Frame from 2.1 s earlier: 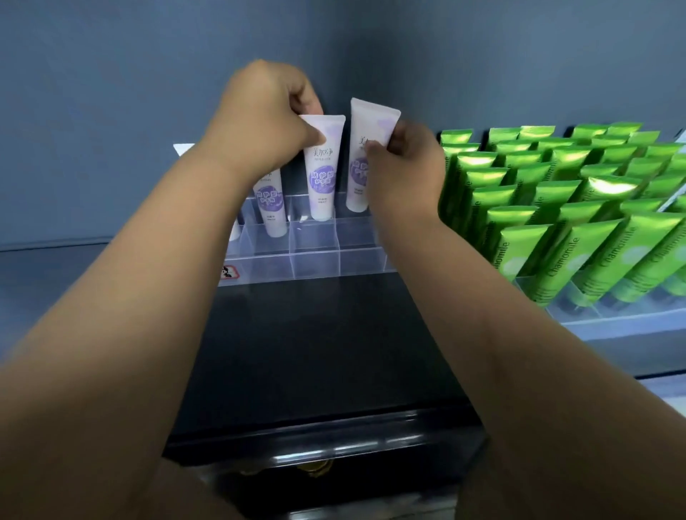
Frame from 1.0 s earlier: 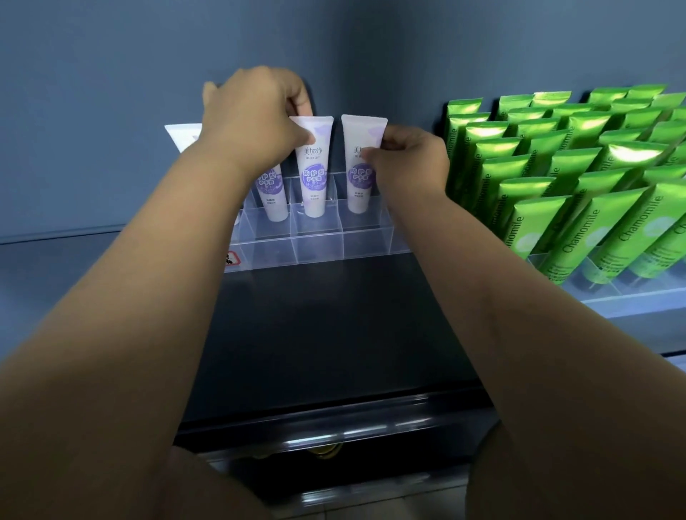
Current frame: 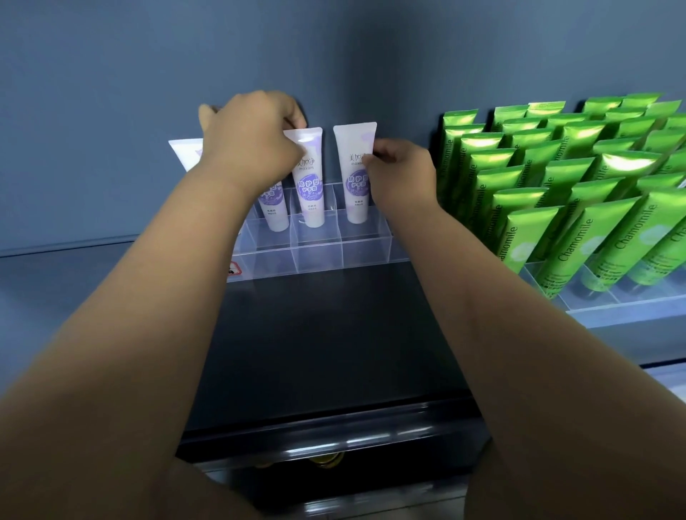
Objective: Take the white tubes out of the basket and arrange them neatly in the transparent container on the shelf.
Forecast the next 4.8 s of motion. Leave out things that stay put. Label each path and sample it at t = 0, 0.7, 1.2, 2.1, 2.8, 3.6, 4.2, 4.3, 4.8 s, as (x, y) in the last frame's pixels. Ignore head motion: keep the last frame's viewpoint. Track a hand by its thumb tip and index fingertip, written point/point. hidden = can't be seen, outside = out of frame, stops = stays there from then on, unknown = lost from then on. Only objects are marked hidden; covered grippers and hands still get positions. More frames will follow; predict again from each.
white tube with purple label: (309, 178) (293, 141) stops
left hand: (288, 143)/(297, 132) (282, 106)/(265, 124) (35, 416)/outside outside outside outside outside outside unknown
right hand: (373, 162)/(359, 160) (355, 183)/(370, 174) (2, 423)/(43, 287) outside outside outside outside outside unknown

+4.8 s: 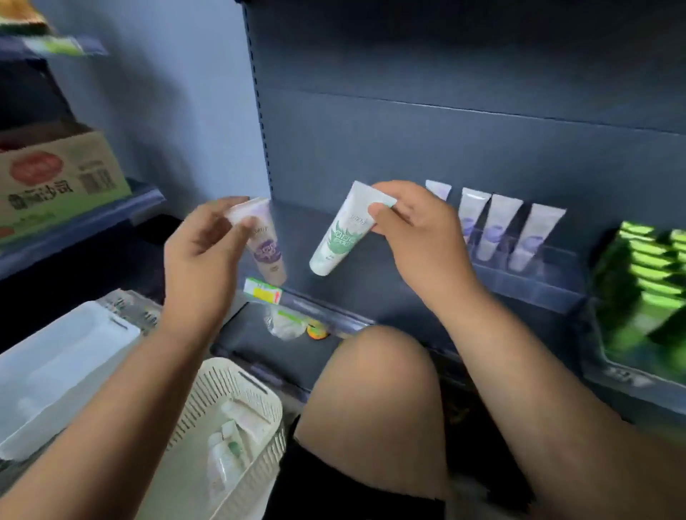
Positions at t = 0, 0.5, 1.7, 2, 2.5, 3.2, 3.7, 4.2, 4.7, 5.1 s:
white tube with purple label: (262, 241) (543, 190) (596, 221) (591, 230) (577, 241) (564, 248) (583, 227) (584, 230) (582, 235) (578, 245)
white tube with green label: (348, 228) (599, 241) (591, 251) (599, 253) (594, 251) (589, 239) (578, 260) stops
left hand: (250, 224)/(252, 207) (505, 176)/(513, 160) (609, 201)/(610, 193) (611, 210)/(607, 201) (583, 206)/(595, 210) (576, 201)/(569, 207) (581, 209)/(582, 216) (582, 216)/(597, 208) (582, 214)/(598, 216) (580, 236)/(588, 229)
right hand: (377, 209)/(367, 195) (631, 243)/(632, 228) (620, 253)/(618, 239) (631, 255)/(632, 242) (625, 251)/(625, 239) (620, 218)/(599, 209) (607, 234)/(588, 230) (617, 237)/(596, 233) (622, 236)/(598, 229) (621, 234)/(602, 231)

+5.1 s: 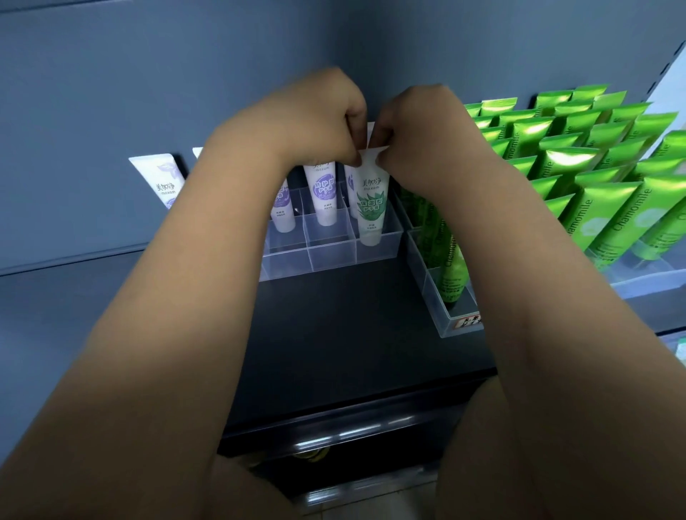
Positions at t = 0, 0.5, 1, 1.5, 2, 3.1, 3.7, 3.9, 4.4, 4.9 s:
white tube with purple label: (353, 180) (356, 158) (351, 158) stops
white tube with green label: (372, 198) (374, 197) (348, 231) stops
left hand: (353, 161)/(358, 147) (349, 129)/(345, 124) (174, 275)/(139, 241) outside outside outside outside outside outside unknown
right hand: (394, 139)/(375, 142) (392, 133)/(391, 135) (186, 253)/(207, 198) outside outside outside outside outside outside outside

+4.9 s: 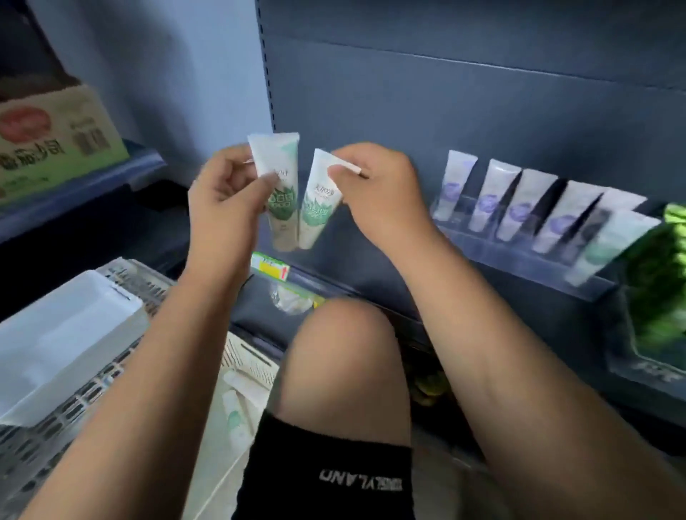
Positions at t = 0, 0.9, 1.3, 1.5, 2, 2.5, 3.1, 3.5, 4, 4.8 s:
white tube with green label: (280, 191) (555, 191) (543, 213) (539, 221) (531, 220) (531, 221) (533, 222) (532, 221) (535, 206) (535, 206)
white tube with green label: (320, 198) (612, 196) (589, 221) (577, 228) (573, 233) (571, 233) (574, 235) (567, 235) stops
left hand: (275, 185)/(268, 164) (546, 185)/(548, 169) (536, 205)/(536, 193) (533, 213)/(540, 199) (520, 211)/(523, 201) (521, 213)/(522, 203) (521, 214)/(522, 206) (522, 213)/(521, 204) (493, 207)/(473, 191) (142, 387)/(99, 376)
right hand: (339, 173)/(327, 170) (639, 160)/(628, 156) (615, 194)/(601, 190) (607, 200)/(597, 197) (611, 211)/(598, 205) (609, 210)/(598, 197) (622, 208)/(600, 194) (607, 218)/(591, 202) (499, 204)/(510, 184) (183, 384)/(191, 336)

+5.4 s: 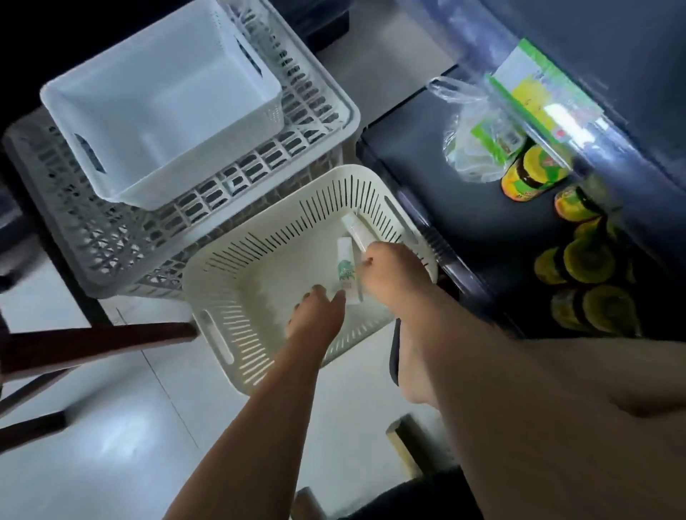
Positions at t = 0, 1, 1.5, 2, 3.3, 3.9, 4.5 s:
white tube with green label: (347, 270) (297, 257) (285, 156) hidden outside outside outside
white tube with green label: (359, 232) (349, 235) (384, 153) hidden hidden outside outside
left hand: (342, 289)/(323, 294) (291, 259)/(286, 259) (265, 111)/(253, 116) unknown
right hand: (362, 262)/(368, 265) (355, 232)/(358, 229) (423, 138)/(409, 113) unknown

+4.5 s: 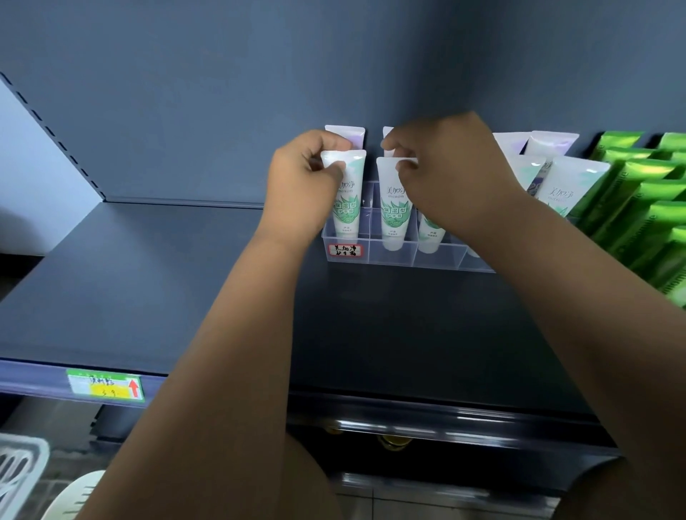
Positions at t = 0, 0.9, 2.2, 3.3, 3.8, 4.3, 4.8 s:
left hand: (331, 174)/(349, 155) (338, 160)/(343, 139) (312, 167)/(338, 153) (322, 166)/(343, 145) (326, 166)/(345, 154) (319, 170)/(339, 157) (321, 171)/(344, 153)
right hand: (414, 154)/(389, 140) (409, 162)/(404, 157) (376, 127)/(352, 125) (361, 129)/(350, 132) (359, 127)/(350, 131) (363, 130)/(348, 133) (368, 130)/(351, 135)

